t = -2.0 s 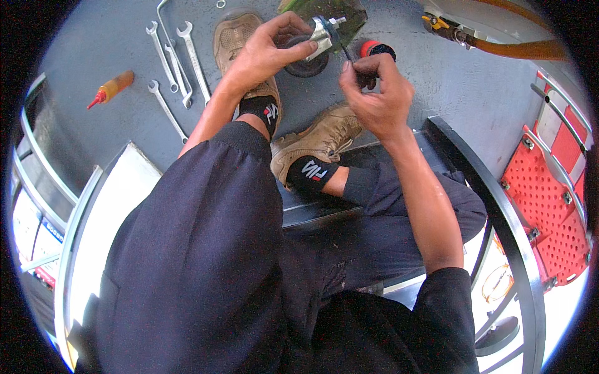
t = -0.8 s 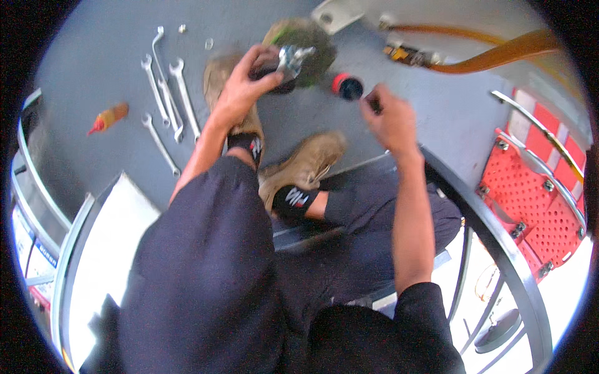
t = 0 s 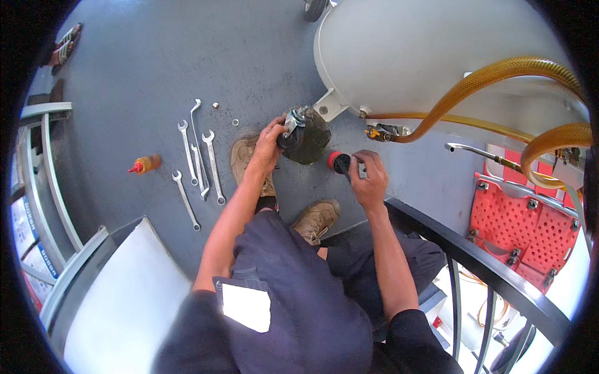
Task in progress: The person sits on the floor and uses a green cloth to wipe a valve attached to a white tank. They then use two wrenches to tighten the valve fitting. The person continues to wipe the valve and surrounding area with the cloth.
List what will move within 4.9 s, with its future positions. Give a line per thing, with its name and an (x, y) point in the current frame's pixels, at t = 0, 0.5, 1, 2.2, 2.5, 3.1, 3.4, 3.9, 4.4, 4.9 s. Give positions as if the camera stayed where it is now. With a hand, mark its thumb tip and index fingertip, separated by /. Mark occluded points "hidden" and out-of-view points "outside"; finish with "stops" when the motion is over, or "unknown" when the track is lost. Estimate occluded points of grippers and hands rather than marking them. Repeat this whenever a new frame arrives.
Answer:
caster wheel with threaded stem: (291, 126) (274, 130) (261, 132) (262, 134) (261, 135) (260, 140) (270, 139) stops
green cloth: (308, 137) (300, 129) (294, 116) (271, 142) (273, 150) (279, 145) (295, 128) (285, 117) (280, 115) (277, 117)
thin dark applicator stick: (352, 172) (338, 169) stops
left hand: (285, 127)/(293, 118) (258, 135)/(269, 124) (247, 137)/(261, 123) (253, 133)/(263, 123) (249, 133)/(261, 124) (247, 134)/(261, 125) (256, 136)/(267, 127) (273, 140)/(270, 131) (274, 138)/(272, 131) (272, 135)/(271, 127)
right hand: (354, 160)/(358, 156) (314, 133)/(324, 129) (306, 130)/(315, 129) (270, 126)/(274, 116) (276, 124)/(272, 120) (276, 124)/(272, 122) (305, 107)/(299, 109) (276, 127)/(279, 112) (280, 133)/(274, 122) (279, 132)/(273, 113)

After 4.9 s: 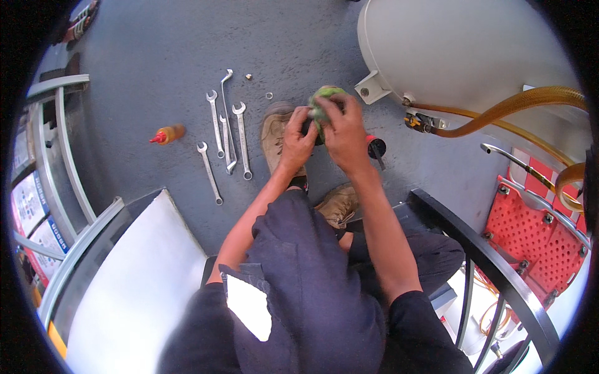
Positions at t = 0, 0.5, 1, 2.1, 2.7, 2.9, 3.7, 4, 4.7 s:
caster wheel with threaded stem: (313, 126) (312, 120) (309, 119) (306, 114) (333, 101) (338, 96) (348, 95) (347, 97) (352, 102)
green cloth: (325, 102) (336, 118) (331, 117) (330, 140) stops
left hand: (317, 121)/(315, 113) (303, 117)/(311, 111) (296, 115)/(306, 108) (295, 107)/(309, 103) (337, 100)/(333, 96) (339, 99)/(337, 94) (345, 89)/(348, 87) (323, 77)/(334, 80) (347, 86)/(348, 91)
right hand: (325, 118)/(320, 98) (343, 126)/(337, 107) (337, 126)/(330, 107) (337, 136)/(343, 122) (344, 144)/(349, 135) (350, 128)/(355, 120) (332, 100)/(341, 87) (345, 101)/(349, 91) (364, 98)/(356, 93)

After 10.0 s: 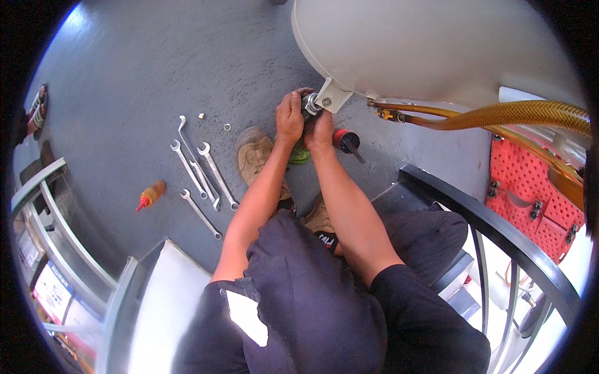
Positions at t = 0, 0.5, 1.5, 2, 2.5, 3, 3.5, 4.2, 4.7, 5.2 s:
caster wheel with threaded stem: (311, 106) (311, 105) (312, 105) (311, 105) (313, 104) (319, 105) (313, 101) (318, 99) (329, 95) (321, 95)
left hand: (295, 91)/(308, 91) (295, 92)/(308, 91) (295, 91)/(308, 90) (295, 91)/(307, 90) (299, 90)/(311, 90) (299, 83)/(323, 88) (288, 81)/(314, 72) (328, 113)/(318, 88) (331, 103)/(319, 83) (326, 105)/(313, 83)
right hand: (325, 98)/(312, 93) (325, 98)/(312, 93) (326, 99)/(313, 93) (325, 98)/(313, 93) (325, 96)/(318, 91) (349, 97)/(333, 87) (350, 90)/(337, 80) (350, 87)/(341, 88) (244, 114)/(242, 103) (231, 126)/(233, 116)

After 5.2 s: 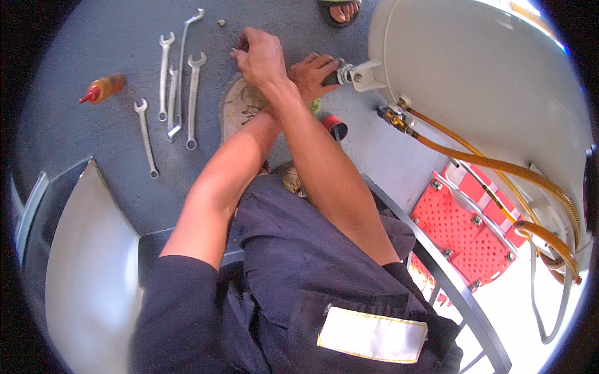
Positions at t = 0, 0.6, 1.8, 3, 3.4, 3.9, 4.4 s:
small metal washer: (234, 50) (357, 77) (357, 76) hidden hidden hidden hidden
small metal nut: (222, 22) (222, 22) (222, 22) (361, 77) stops
right hand: (238, 52)/(248, 43) (361, 80)/(365, 79) (274, 42)/(276, 29) (362, 83)/(366, 73) (359, 77)/(369, 78) (360, 80)/(369, 76) (362, 82)/(368, 75)

